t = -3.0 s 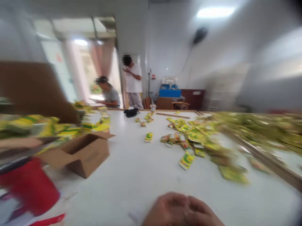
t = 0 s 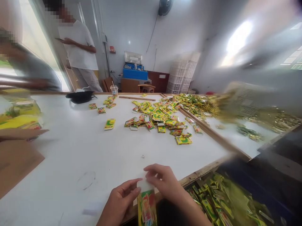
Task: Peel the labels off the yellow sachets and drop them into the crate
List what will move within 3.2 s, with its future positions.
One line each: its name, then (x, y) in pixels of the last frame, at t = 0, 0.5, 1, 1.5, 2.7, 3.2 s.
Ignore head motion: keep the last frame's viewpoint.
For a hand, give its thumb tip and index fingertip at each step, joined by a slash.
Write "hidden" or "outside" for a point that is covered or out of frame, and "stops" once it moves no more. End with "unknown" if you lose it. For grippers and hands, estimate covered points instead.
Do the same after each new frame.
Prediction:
small yellow-green packet: (147, 204) (136, 180) (134, 182) (133, 181) (132, 192) (133, 194)
left hand: (143, 184)/(143, 180) (134, 170)/(134, 163) (130, 171)/(133, 177) (127, 170)/(130, 166) (130, 182)/(132, 177) (131, 186)/(133, 180)
right hand: (148, 179)/(143, 175) (146, 170)/(145, 173) (142, 176)/(139, 174) (140, 170)/(134, 167) (138, 175)/(136, 175) (140, 179)/(137, 179)

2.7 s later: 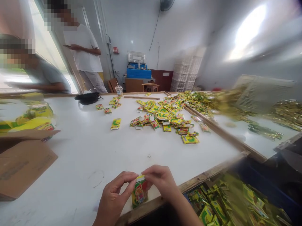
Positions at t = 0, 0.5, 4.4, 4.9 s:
small yellow-green packet: (140, 191) (141, 193) (135, 191) (132, 193)
left hand: (137, 181)/(139, 176) (138, 185)/(140, 180) (133, 179)/(136, 176) (133, 175)/(135, 170)
right hand: (145, 175)/(143, 175) (147, 179)/(144, 179) (138, 178)/(139, 179) (138, 175)/(138, 173)

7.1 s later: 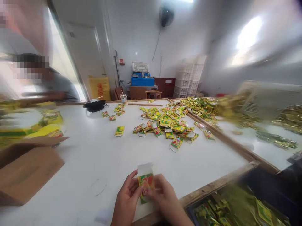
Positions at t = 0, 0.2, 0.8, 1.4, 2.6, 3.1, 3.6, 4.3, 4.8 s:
small yellow-green packet: (146, 183) (142, 198) (140, 203) (140, 205) outside hidden hidden hidden hidden
small yellow-green packet: (176, 144) (176, 144) (176, 144) (176, 144) (176, 144) (176, 142) (161, 171) (143, 199) (143, 202)
left hand: (144, 183)/(140, 171) (138, 190)/(141, 184) (137, 193)/(137, 184) (138, 198)/(140, 191) unknown
right hand: (149, 188)/(151, 183) (151, 183)/(149, 190) (146, 187)/(142, 187) (144, 195)/(144, 190) (253, 221)/(254, 221) (177, 139)/(178, 135) (158, 166)/(166, 161) (151, 193)/(151, 181) (153, 198)/(149, 189)

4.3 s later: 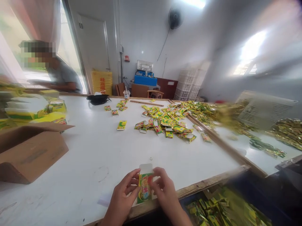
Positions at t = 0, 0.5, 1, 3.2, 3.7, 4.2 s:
pile of yellow-green packets: (166, 122) (166, 122) (166, 122) (166, 122) (163, 124) (160, 127)
left hand: (142, 185)/(141, 170) (142, 183)/(144, 180) (143, 183)/(143, 173) unknown
right hand: (152, 181)/(153, 171) (154, 186)/(151, 177) (155, 178)/(151, 175) (225, 161)/(225, 158) unknown

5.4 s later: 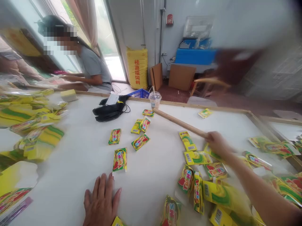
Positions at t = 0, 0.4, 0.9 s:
wooden stick: (185, 126) (171, 118) (194, 178)
small yellow-green packet: (140, 142) (140, 142) (143, 194)
left hand: (117, 190)/(112, 174) (116, 190)/(112, 176) (104, 195)/(103, 179)
right hand: (207, 138)/(206, 136) (178, 122)/(179, 122) (253, 184)/(255, 184)

